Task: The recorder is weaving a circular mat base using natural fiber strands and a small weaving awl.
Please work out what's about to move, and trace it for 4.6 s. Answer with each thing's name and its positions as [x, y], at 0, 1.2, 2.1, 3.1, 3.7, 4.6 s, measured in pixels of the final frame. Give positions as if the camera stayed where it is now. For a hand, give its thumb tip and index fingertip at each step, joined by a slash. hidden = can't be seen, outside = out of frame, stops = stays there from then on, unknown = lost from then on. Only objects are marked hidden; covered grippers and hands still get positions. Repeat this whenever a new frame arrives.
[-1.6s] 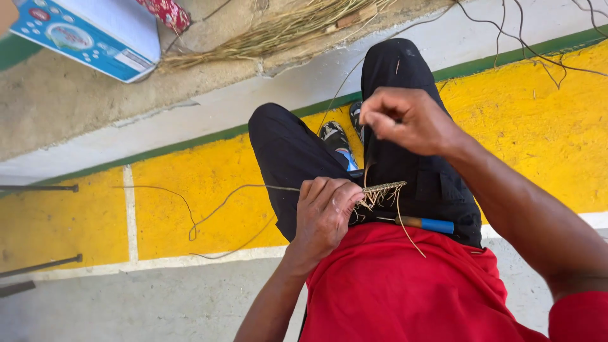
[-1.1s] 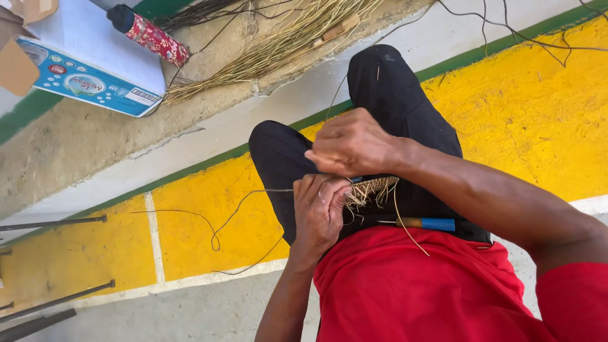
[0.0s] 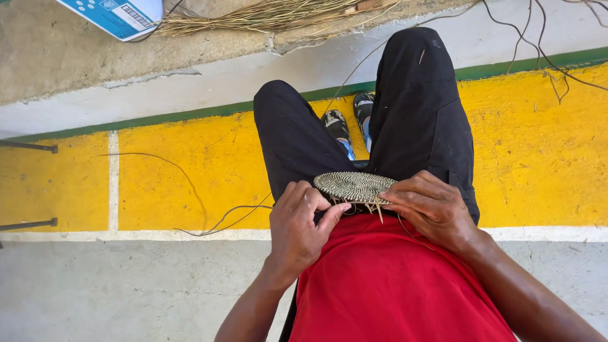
round woven fiber mat base: [357, 187] [373, 185] [369, 180] [372, 185] [370, 180] [369, 178]
left hand: [348, 208]/[324, 209] [364, 176]/[365, 170] [358, 171]/[383, 155] [358, 173]/[389, 166] [364, 160]/[367, 159] [363, 161]/[385, 151]
right hand: [392, 210]/[385, 194] [393, 166]/[388, 160] [394, 178]/[398, 170] [391, 166]/[383, 160] [392, 133]/[393, 145] [394, 170]/[398, 161]

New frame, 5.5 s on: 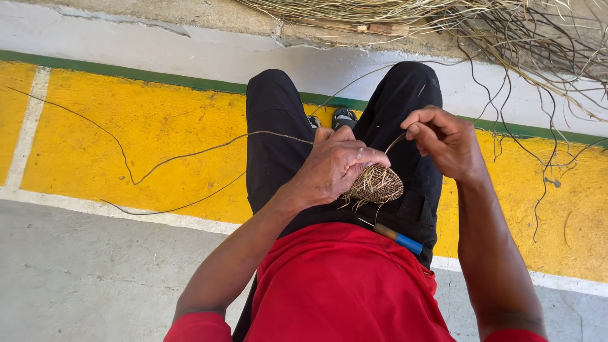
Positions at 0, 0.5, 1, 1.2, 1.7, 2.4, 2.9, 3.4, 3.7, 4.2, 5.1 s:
left hand: [370, 168]/[388, 166] [373, 170]/[376, 169] [366, 165]/[384, 162] [369, 165]/[385, 161] [371, 171]/[388, 168] [375, 166]/[371, 165] [370, 168]/[378, 162] [382, 167]/[389, 165] [379, 169]/[391, 162] [370, 176]/[386, 174] [350, 178]/[375, 163]
right hand: [408, 131]/[403, 130] [399, 149]/[395, 163] [385, 178]/[395, 171] [385, 175]/[394, 171] [393, 158]/[390, 154] [388, 158]/[378, 155] [396, 155]/[393, 162] [389, 178]/[394, 171] [384, 174]/[392, 168] [385, 171]/[376, 166] [378, 181]/[372, 172]

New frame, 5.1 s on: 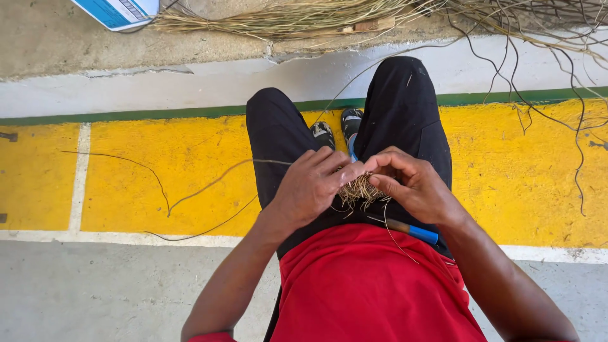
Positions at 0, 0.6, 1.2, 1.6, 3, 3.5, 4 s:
round woven fiber mat base: [361, 186] [359, 187] [369, 182] [366, 176] [358, 180] [350, 167] [334, 152]
blue-handled weaving awl: [410, 230] [410, 230] [410, 230] [404, 237] [387, 209] [370, 195] [353, 207]
left hand: [343, 181]/[364, 164] [350, 185]/[353, 167] [360, 182]/[352, 158] [349, 174]/[342, 163] [362, 185]/[356, 178] [350, 174]/[344, 165] [339, 180]/[334, 172]
right hand: [373, 180]/[366, 172] [371, 181]/[365, 173] [372, 184]/[367, 170] [397, 242]/[398, 222] [383, 218]/[378, 193] [364, 207]/[361, 181] [390, 72]/[386, 75]

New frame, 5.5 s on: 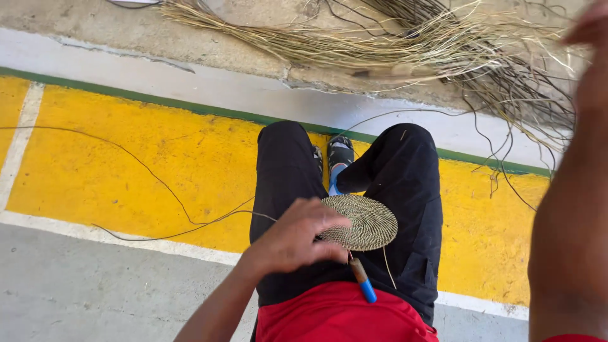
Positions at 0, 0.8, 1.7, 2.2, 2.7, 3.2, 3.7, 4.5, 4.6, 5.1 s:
round woven fiber mat base: [355, 222] [360, 263] [360, 263] [360, 263] [374, 264] [367, 259] [398, 262] [397, 267] [394, 267] [397, 277]
blue-handled weaving awl: [362, 279] [369, 324] [369, 324] [369, 324] [373, 317] [376, 306] [412, 286] [399, 299] stops
long pale fiber strand: hidden [249, 155] [298, 177] [373, 208] [430, 260] [421, 306] [417, 301] [412, 292] [412, 295] [415, 307]
left hand: [347, 250]/[350, 219] [271, 144]/[284, 142] [33, 198]/[51, 197] [388, 226]/[383, 237] [368, 259]/[369, 254] [345, 253]/[350, 243] [394, 236]/[397, 233] [393, 240]/[394, 235] [392, 243]/[393, 238] [389, 263]/[393, 257]
right hand: [569, 42]/[562, 44] [431, 93]/[430, 98] unknown

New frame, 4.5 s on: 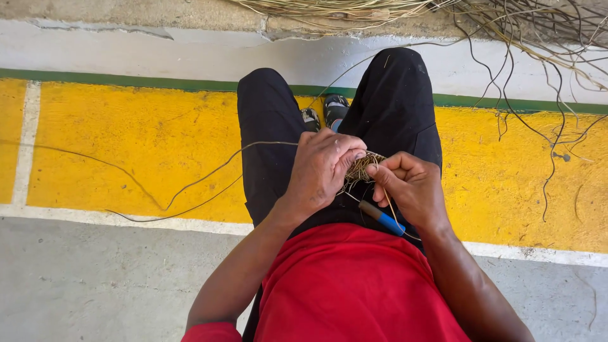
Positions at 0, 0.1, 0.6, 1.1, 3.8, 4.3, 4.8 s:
round woven fiber mat base: [361, 167] [359, 168] [362, 178] [360, 180] [365, 180] [361, 175] [368, 177]
long pale fiber strand: [391, 209] [392, 212] [395, 223] [371, 188] hidden [380, 101] [383, 130]
left hand: [362, 154]/[363, 149] [362, 158]/[363, 153] [362, 178]/[364, 170] [356, 182]/[357, 175] [357, 166]/[372, 159] [360, 160]/[371, 154] [354, 157]/[367, 153]
right hand: [372, 169]/[375, 176] [372, 171]/[376, 178] [374, 181]/[377, 188] [373, 195]/[370, 195] unknown

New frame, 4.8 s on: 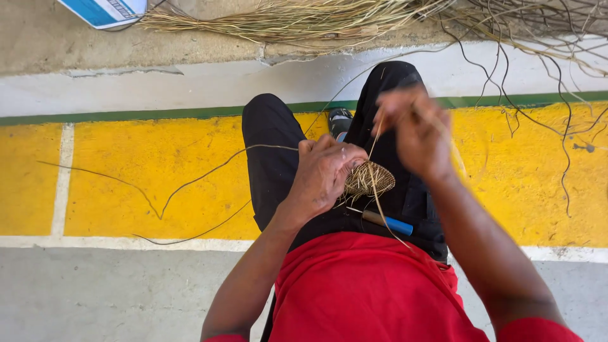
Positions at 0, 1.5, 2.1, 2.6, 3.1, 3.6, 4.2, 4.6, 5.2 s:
round woven fiber mat base: [364, 178] [361, 169] [364, 172] [362, 171] [368, 180] [367, 178] [353, 175] [340, 157] [335, 150]
long pale fiber strand: [378, 133] [393, 104] [409, 119] [383, 110] [395, 121] [384, 109] [386, 120] [395, 95] [368, 69]
left hand: [353, 161]/[364, 155] [347, 152]/[362, 143] [353, 154]/[365, 149] [352, 156]/[362, 150] [362, 164]/[369, 161] [357, 158]/[366, 153] [372, 159]/[377, 152] [364, 142]/[365, 138] [358, 132]/[360, 133]
right hand: [388, 106]/[382, 107] [396, 131]/[402, 82] [387, 141]/[385, 131] [377, 179]/[386, 189] [382, 198]/[394, 215] [377, 234]/[387, 247] [533, 25]/[513, 15] [369, 41]/[359, 46] [355, 47]/[352, 38]

